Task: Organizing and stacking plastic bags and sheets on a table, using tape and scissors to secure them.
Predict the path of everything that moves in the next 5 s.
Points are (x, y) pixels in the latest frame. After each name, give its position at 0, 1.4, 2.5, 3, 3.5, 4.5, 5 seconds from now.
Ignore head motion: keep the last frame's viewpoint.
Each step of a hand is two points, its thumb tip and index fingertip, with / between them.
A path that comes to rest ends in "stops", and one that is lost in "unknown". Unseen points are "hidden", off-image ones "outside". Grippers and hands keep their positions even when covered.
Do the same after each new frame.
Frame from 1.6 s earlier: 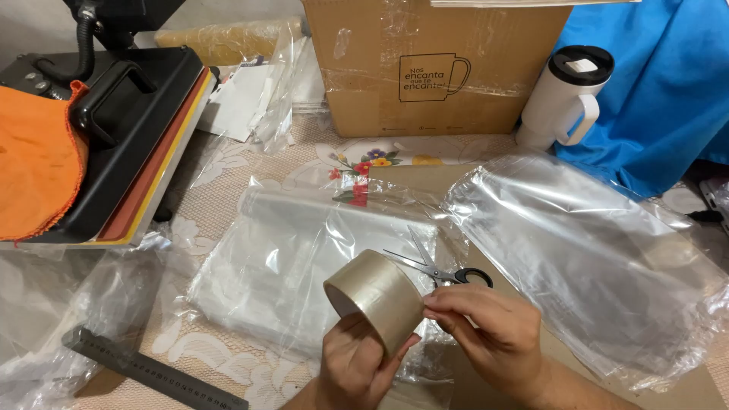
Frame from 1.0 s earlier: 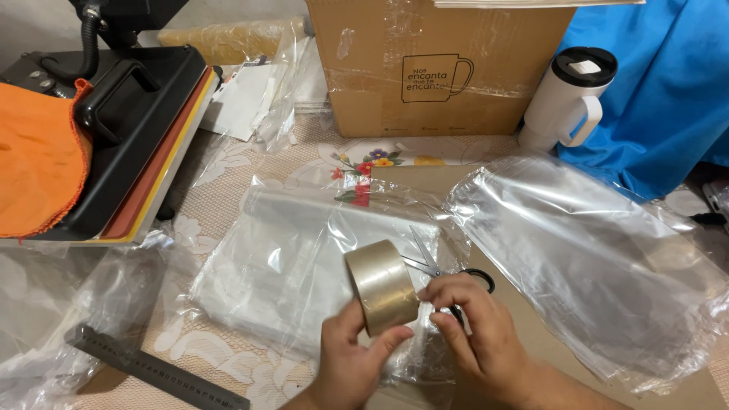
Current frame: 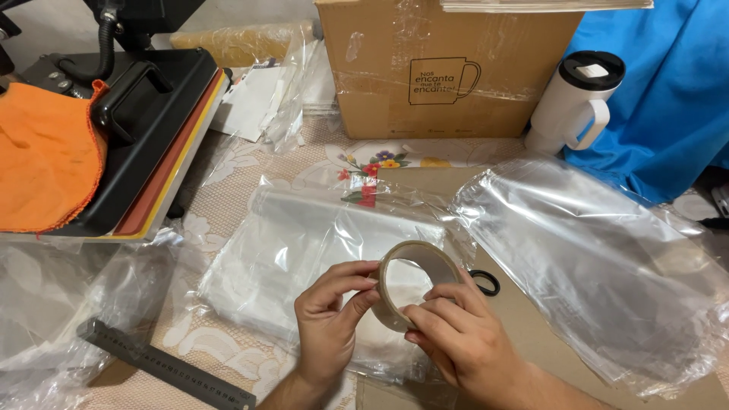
black-handled scissors: (480, 281) (480, 281) (453, 291) (492, 251) (498, 256) (482, 252) (479, 255)
left hand: (378, 292)/(373, 283) (372, 276)/(373, 282) (394, 243)/(456, 207) (415, 246)/(408, 251) (416, 235)/(409, 247) (420, 232)/(408, 242) (420, 274)/(396, 184)
right hand: (411, 331)/(411, 315) (401, 328)/(423, 325) (452, 303)/(446, 253) (520, 283)/(492, 248) (528, 306)/(498, 260) (504, 296)/(493, 265) (495, 289)/(490, 261)

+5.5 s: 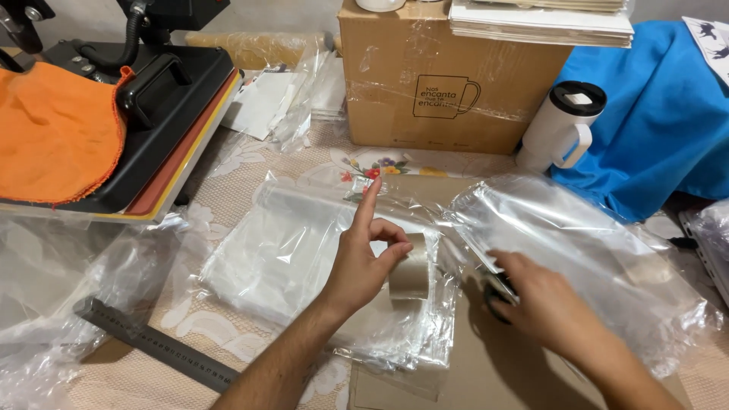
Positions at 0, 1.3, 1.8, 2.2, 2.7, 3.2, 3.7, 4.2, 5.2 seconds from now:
roll of clear packing tape: (409, 270) (410, 273) (412, 271) (408, 236) (446, 171) stops
black-handled scissors: (487, 279) (530, 297) stops
small strip of clear tape: (371, 182) (368, 185) (370, 184) (366, 180) (376, 193) (458, 185) (587, 110) (583, 107) hidden
left hand: (410, 246)/(377, 177) (409, 255)/(379, 187) (403, 250)/(371, 182) (395, 237)/(358, 177) (378, 233)/(386, 206) (389, 233)/(364, 186) (378, 229)/(364, 193) (381, 230)/(373, 196) (421, 375)/(435, 340)
right hand: (496, 307)/(490, 255) (423, 254)/(419, 251) (424, 249)/(436, 241) (412, 271)/(414, 260) (426, 170)/(410, 167) (459, 182)/(457, 179) (595, 105)/(606, 123) (587, 103)/(604, 125) (471, 224)/(480, 200)

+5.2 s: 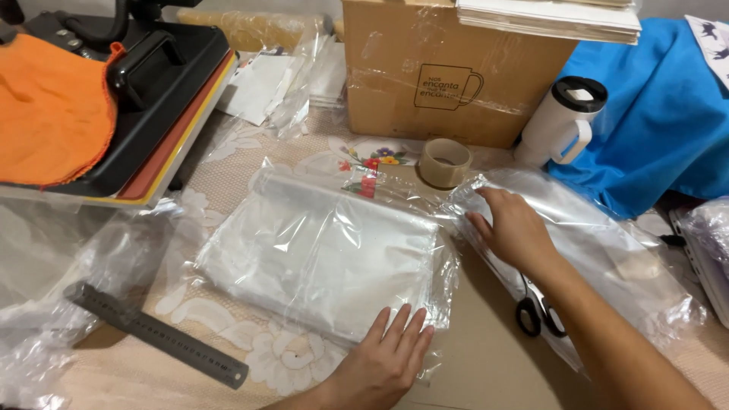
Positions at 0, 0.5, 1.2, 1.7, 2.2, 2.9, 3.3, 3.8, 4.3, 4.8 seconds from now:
stack of clear plastic bags in a clear wrapper: (325, 257) (331, 272) (337, 239) (335, 240) (339, 245) (340, 240) (334, 246) (337, 250) (338, 239) (336, 239)
left hand: (418, 363)/(432, 328) (340, 377)/(375, 355) (233, 288)/(294, 253) (257, 377)/(262, 343) (250, 376)/(260, 357) (232, 329)/(247, 326) (229, 325)/(241, 327) (238, 332)/(239, 324) (242, 305)/(238, 288) (235, 292)/(244, 277)
right hand: (470, 215)/(480, 191) (454, 219)/(465, 227) (490, 302)/(467, 272) (463, 329)/(440, 308) (468, 326)/(449, 311) (466, 290)/(458, 297) (447, 286)/(440, 289) (444, 291)/(460, 308) (436, 290)/(429, 276) (397, 307)/(352, 293)

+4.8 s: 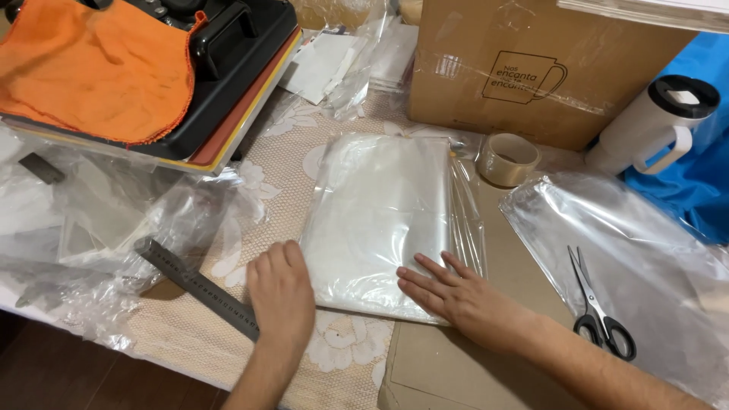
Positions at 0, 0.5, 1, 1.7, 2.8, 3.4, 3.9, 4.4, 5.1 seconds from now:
stack of clear plastic bags in a clear wrapper: (383, 228) (381, 230) (381, 228) (380, 228) (377, 228) (385, 141) (417, 117) (421, 186) (377, 235)
left hand: (284, 267)/(293, 254) (395, 313)/(391, 268) (362, 310)/(366, 269) (286, 331)/(290, 332) (277, 337)/(281, 325) outside outside (169, 106)/(195, 107) (269, 277)/(288, 275)
right hand: (442, 304)/(399, 284) (449, 297)/(422, 259) (418, 293)/(423, 290) (498, 319)/(480, 305) (505, 359)/(483, 336) outside/(728, 5) outside outside/(722, 129) (522, 302)/(509, 293)

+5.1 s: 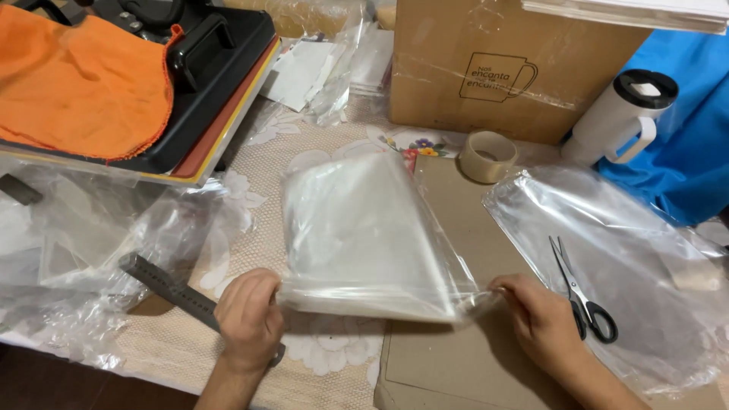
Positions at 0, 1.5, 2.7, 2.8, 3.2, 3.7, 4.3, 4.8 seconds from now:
stack of clear plastic bags in a clear wrapper: (364, 237) (350, 239) (347, 237) (348, 240) (354, 250) (360, 251) (352, 251) (351, 251)
left hand: (258, 284)/(278, 281) (280, 364)/(267, 348) (278, 379)/(276, 371) (279, 381)/(277, 369) (270, 340)/(273, 341) (279, 329)/(276, 341) (296, 350)/(305, 319) (443, 369)/(382, 300)
right hand: (508, 294)/(495, 287) (490, 333)/(501, 296) (497, 330)/(480, 323) (494, 320)/(480, 316) (484, 289)/(480, 292) (462, 288)/(482, 300) (428, 318)/(384, 308) (440, 312)/(395, 288)

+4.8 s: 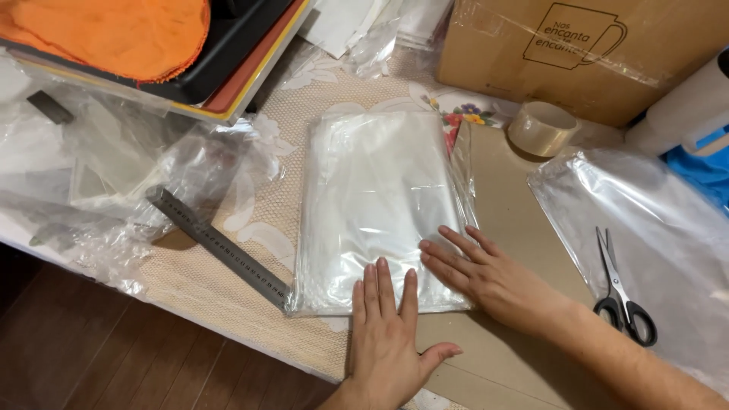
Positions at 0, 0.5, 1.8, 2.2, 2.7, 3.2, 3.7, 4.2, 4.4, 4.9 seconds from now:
white travel mug with black lid: (681, 112) (681, 112) hidden (614, 170) stops
small strip of clear tape: hidden hidden hidden (444, 231) (395, 260) (391, 266) (388, 262) (390, 254) (388, 247) hidden
right hand: (467, 289)/(424, 258) outside unknown

